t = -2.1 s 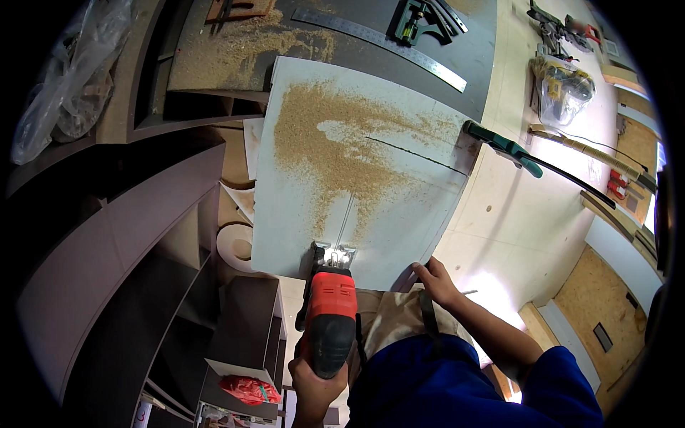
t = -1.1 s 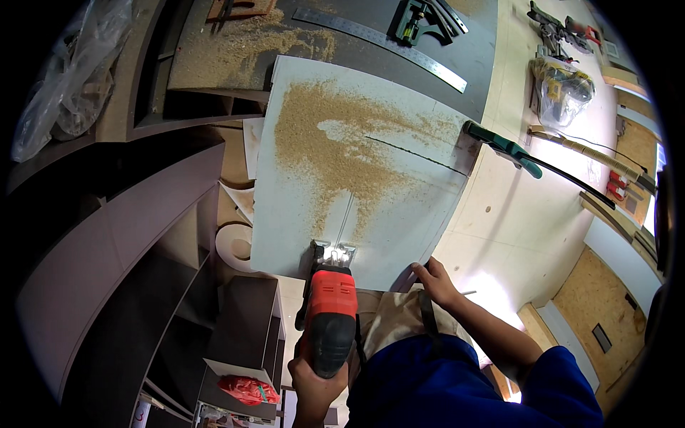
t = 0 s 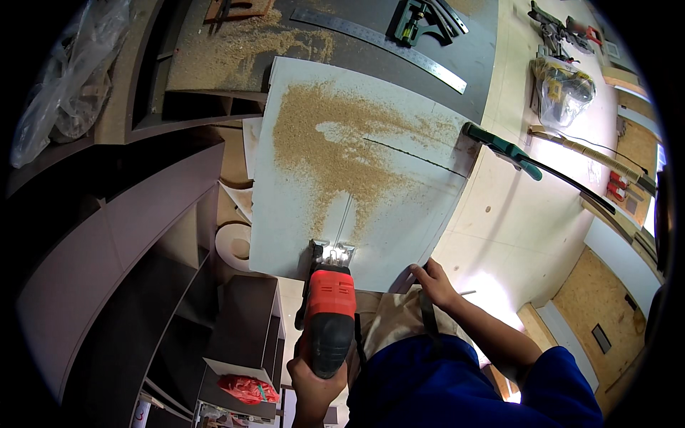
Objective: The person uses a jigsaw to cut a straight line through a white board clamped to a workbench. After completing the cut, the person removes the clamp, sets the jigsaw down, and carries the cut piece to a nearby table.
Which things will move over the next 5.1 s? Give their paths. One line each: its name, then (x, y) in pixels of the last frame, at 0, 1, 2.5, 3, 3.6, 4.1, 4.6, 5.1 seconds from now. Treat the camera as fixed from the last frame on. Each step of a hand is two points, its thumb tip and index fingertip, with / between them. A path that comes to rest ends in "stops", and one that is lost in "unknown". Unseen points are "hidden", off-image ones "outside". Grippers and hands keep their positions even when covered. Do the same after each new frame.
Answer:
right hand: (413, 268)/(410, 264) (413, 268)/(411, 263) (413, 266)/(408, 260) (412, 267)/(410, 256) (413, 265)/(409, 258) (412, 268)/(411, 251) (413, 270)/(410, 253) (412, 266)/(409, 260)

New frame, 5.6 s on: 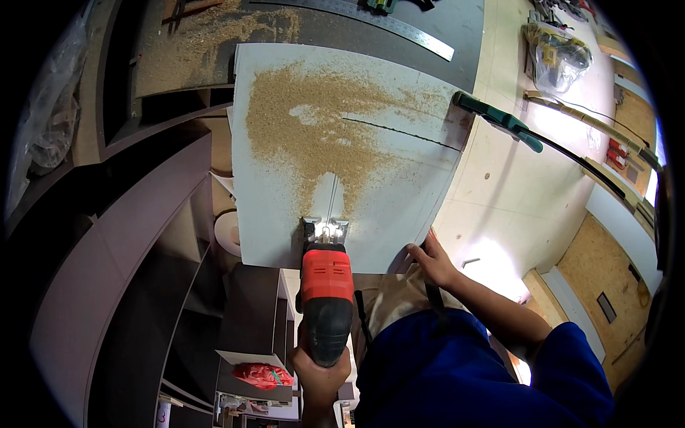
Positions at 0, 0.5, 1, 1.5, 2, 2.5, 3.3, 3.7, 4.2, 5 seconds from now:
left hand: (343, 343)/(324, 334) (342, 340)/(328, 333) (341, 340)/(327, 329) (343, 340)/(329, 329) (343, 341)/(329, 330) (344, 339)/(325, 323) (345, 337)/(323, 317) stops

